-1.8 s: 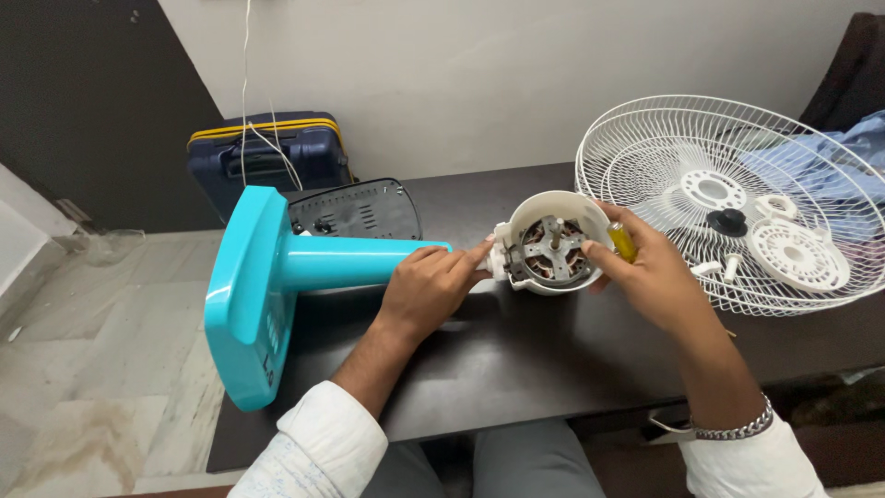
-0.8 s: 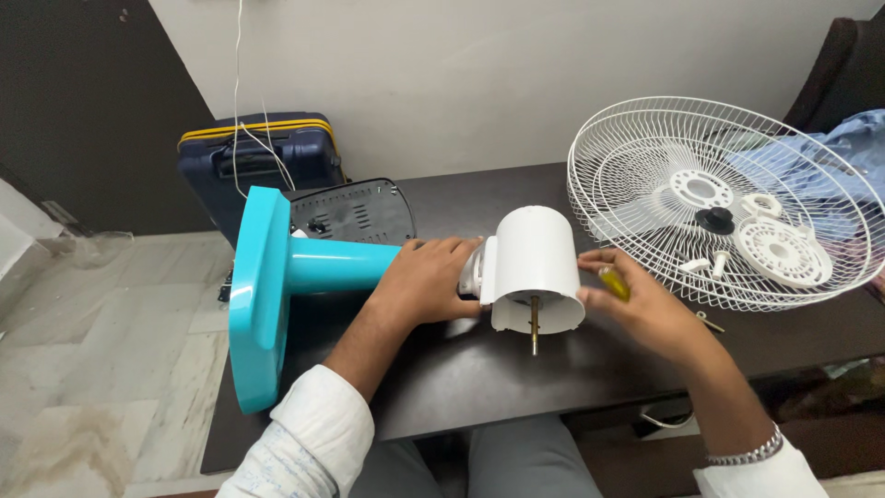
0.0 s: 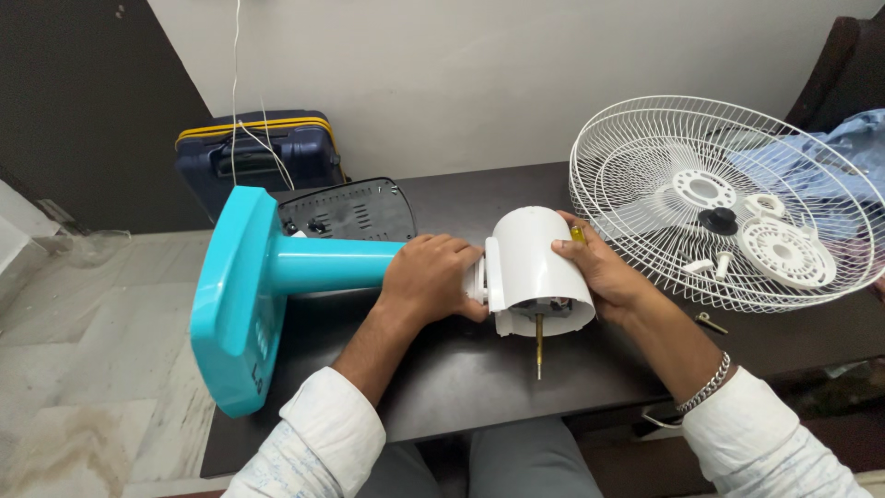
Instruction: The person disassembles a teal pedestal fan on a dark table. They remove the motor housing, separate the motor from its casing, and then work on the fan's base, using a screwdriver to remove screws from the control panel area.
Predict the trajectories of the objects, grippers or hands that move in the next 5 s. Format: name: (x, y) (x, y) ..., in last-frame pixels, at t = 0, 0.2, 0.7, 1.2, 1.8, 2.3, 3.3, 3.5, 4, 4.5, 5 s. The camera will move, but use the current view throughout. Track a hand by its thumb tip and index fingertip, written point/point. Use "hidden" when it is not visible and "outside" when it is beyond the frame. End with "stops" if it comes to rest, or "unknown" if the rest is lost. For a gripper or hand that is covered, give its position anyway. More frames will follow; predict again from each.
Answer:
teal fan stand: (270, 274) (266, 273) (261, 271) (251, 269) (265, 269) (282, 270) (288, 274) stops
white motor housing: (538, 266) (538, 262) (542, 245) (562, 186) (685, 112) (735, 108) (625, 154) (649, 175) (650, 174) (645, 154) (651, 160)
yellow screwdriver: (578, 235) (574, 230) (589, 227) (627, 172) (775, 123) (827, 123) (761, 125) (739, 126) (706, 140) (698, 128) (733, 177)
metal fan motor: (539, 308) (540, 313) (540, 302) (537, 311) (533, 303) (544, 291) stops
left hand: (480, 307)/(477, 254) (486, 315)/(478, 259) (486, 313)/(479, 259) (481, 322)/(484, 259) (481, 315)/(483, 259) (492, 329)/(489, 255) (503, 269)/(506, 243) (503, 263)/(507, 242) (502, 264)/(505, 245) (482, 266)/(487, 245) (422, 244)/(416, 225)
right hand: (554, 242)/(555, 218) (557, 234)/(553, 218) (562, 223)/(570, 205) (569, 183)/(629, 132) (686, 135)/(800, 56) (750, 134)/(861, 63) (705, 133)/(758, 109) (709, 124)/(724, 107) (643, 186)/(703, 113) (635, 166)/(685, 105) (697, 184)/(687, 169)

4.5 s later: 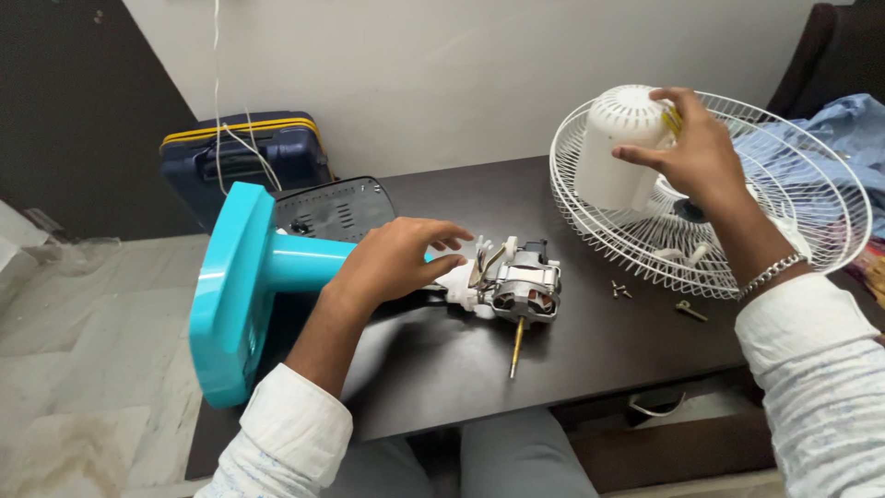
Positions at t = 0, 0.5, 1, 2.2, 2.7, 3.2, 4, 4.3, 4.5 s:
teal fan stand: (263, 271) (263, 271) (263, 271) (263, 271) (282, 269) (281, 269) (277, 265) stops
yellow screwdriver: (672, 120) (699, 170) (616, 287) hidden (579, 286) stops
left hand: (461, 261)/(466, 240) (399, 241)/(393, 222) (389, 303)/(370, 306) (369, 295)/(358, 284) (381, 237)/(362, 241) (382, 236)/(365, 242) stops
right hand: (612, 159)/(659, 97) (670, 176)/(659, 161) (599, 284)/(610, 278) (454, 222)/(469, 198) (420, 297)/(435, 252) (417, 291)/(425, 246) (415, 294)/(425, 250) stops

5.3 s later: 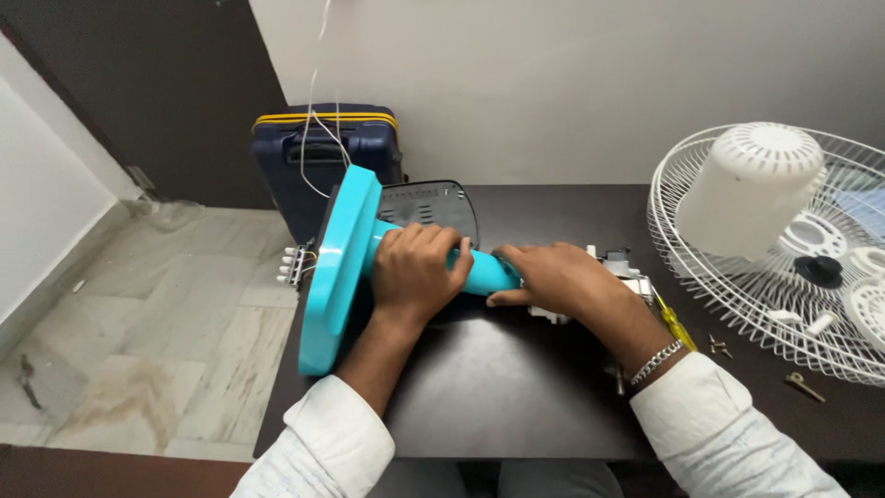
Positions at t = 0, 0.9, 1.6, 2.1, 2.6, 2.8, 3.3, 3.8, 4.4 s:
teal fan stand: (362, 259) (370, 257) (370, 257) (370, 257) (370, 266) (372, 267) (378, 268) (380, 270) (407, 306)
metal fan motor: (625, 278) (625, 278) (603, 292) (603, 292) (583, 255) (567, 232) (569, 227) (580, 221) (564, 219)
push-button switch assembly: (293, 266) (293, 266) (293, 279) (293, 291) (288, 337) stops
left hand: (467, 242)/(453, 248) (250, 210)/(260, 207) (310, 248)/(313, 237) (313, 278)/(312, 260) (301, 309)/(305, 294) (305, 311)/(305, 297) (312, 237)/(306, 206) (361, 236)/(359, 208) (354, 244)/(365, 224)
right hand: (489, 308)/(499, 259) (491, 306)/(499, 247) (591, 341)/(588, 262) (605, 336)/(577, 269) (608, 288)/(561, 239) (598, 264)/(558, 222) (602, 246)/(556, 191) (550, 297)/(536, 241) (565, 257)/(550, 227)

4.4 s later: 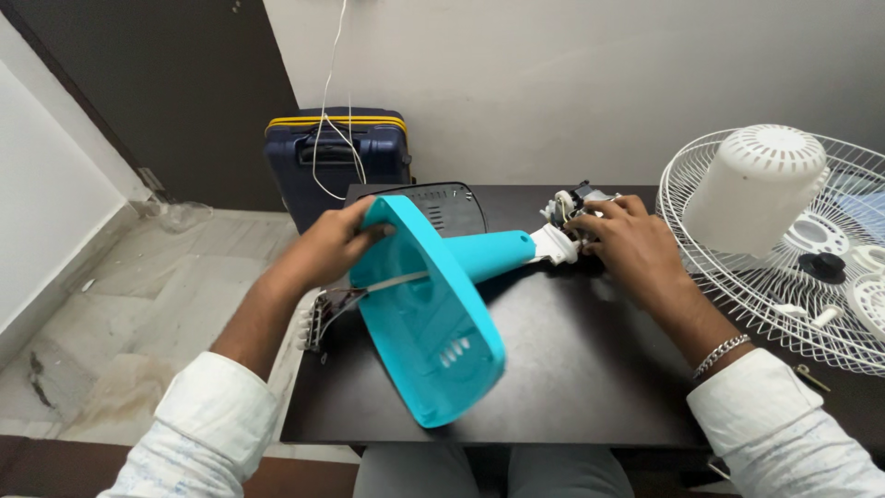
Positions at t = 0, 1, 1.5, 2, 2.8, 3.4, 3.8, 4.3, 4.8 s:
teal fan stand: (431, 293) (487, 322) (481, 319) (504, 315) (565, 306) stops
metal fan motor: (586, 212) (584, 193) (595, 190) stops
push-button switch assembly: (311, 324) (311, 324) (311, 324) (311, 324) (311, 324) (451, 429) (525, 385) (544, 357) (530, 384)
white power cord: hidden (317, 318) (318, 316) (304, 316) (365, 361) (329, 370) (329, 370) (329, 370) (377, 383)
left hand: (385, 230)/(395, 211) (316, 283)/(336, 253) (329, 345)/(342, 339) (285, 323)/(292, 331) (358, 373)/(378, 324) (440, 433)/(457, 408) (516, 403)/(509, 369) (540, 372)/(527, 333) (388, 401)/(389, 363)
right hand: (586, 249)/(573, 220) (596, 227)/(581, 205) (552, 325)/(525, 267) (590, 341)/(541, 252) (651, 303)/(660, 226) (557, 408)/(558, 380) (550, 446)/(552, 372) (530, 396)/(554, 336) (521, 409)/(533, 354)

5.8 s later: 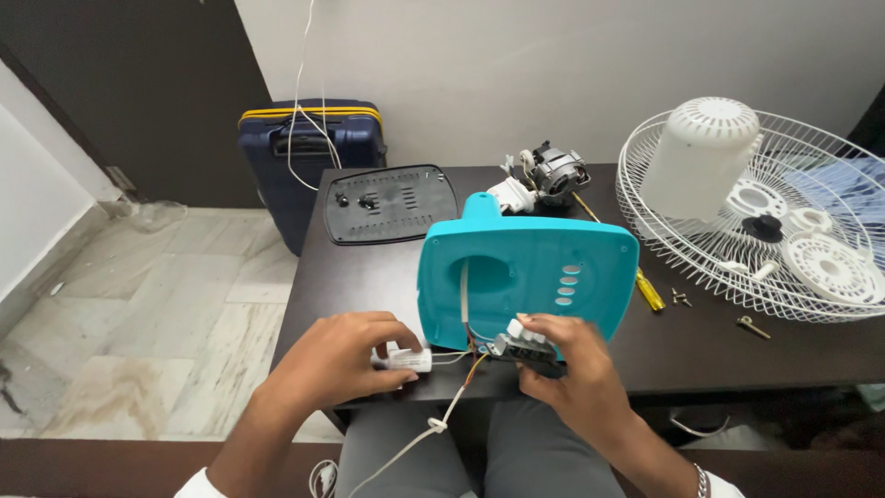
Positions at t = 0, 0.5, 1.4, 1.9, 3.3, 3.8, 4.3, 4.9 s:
teal fan stand: (526, 279) (526, 279) (526, 279) (526, 279) (524, 261) stops
push-button switch assembly: (528, 347) (574, 309) (568, 297) (572, 292) (564, 287) stops
white cylindrical capacitor: (407, 360) hidden hidden hidden hidden (473, 358) stops
left hand: (410, 377)/(415, 348) (530, 328)/(529, 278) (573, 281)/(579, 254) (582, 275)/(581, 254) (568, 317)/(591, 250) (563, 314)/(586, 248) (561, 311)/(593, 246) (565, 311)/(593, 241)
right hand: (521, 367)/(529, 324) (567, 334)/(586, 290) (577, 328)/(587, 304) (576, 322)/(601, 296) (627, 287)/(640, 265) (696, 309)/(698, 294) (639, 298)/(646, 284) (572, 281)/(584, 270)

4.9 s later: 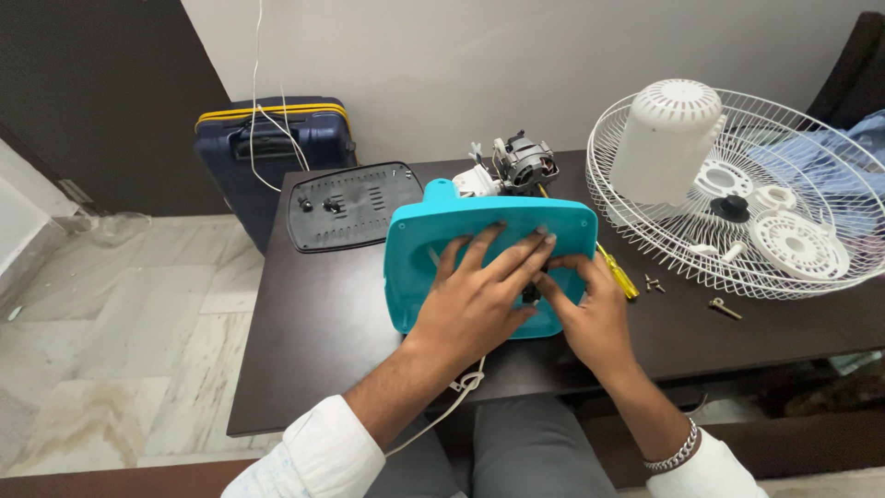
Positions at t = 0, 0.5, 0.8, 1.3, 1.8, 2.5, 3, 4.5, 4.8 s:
black base cover plate: (353, 206) (353, 206) (344, 213) (322, 260) (306, 293) stops
left hand: (530, 311)/(551, 239) (304, 231)/(300, 212) (298, 262)/(298, 258) (340, 319)/(330, 318) (370, 333)/(359, 339) (282, 254)/(281, 244) (288, 248)/(293, 238) (537, 282)/(535, 263) (536, 261)/(536, 249)

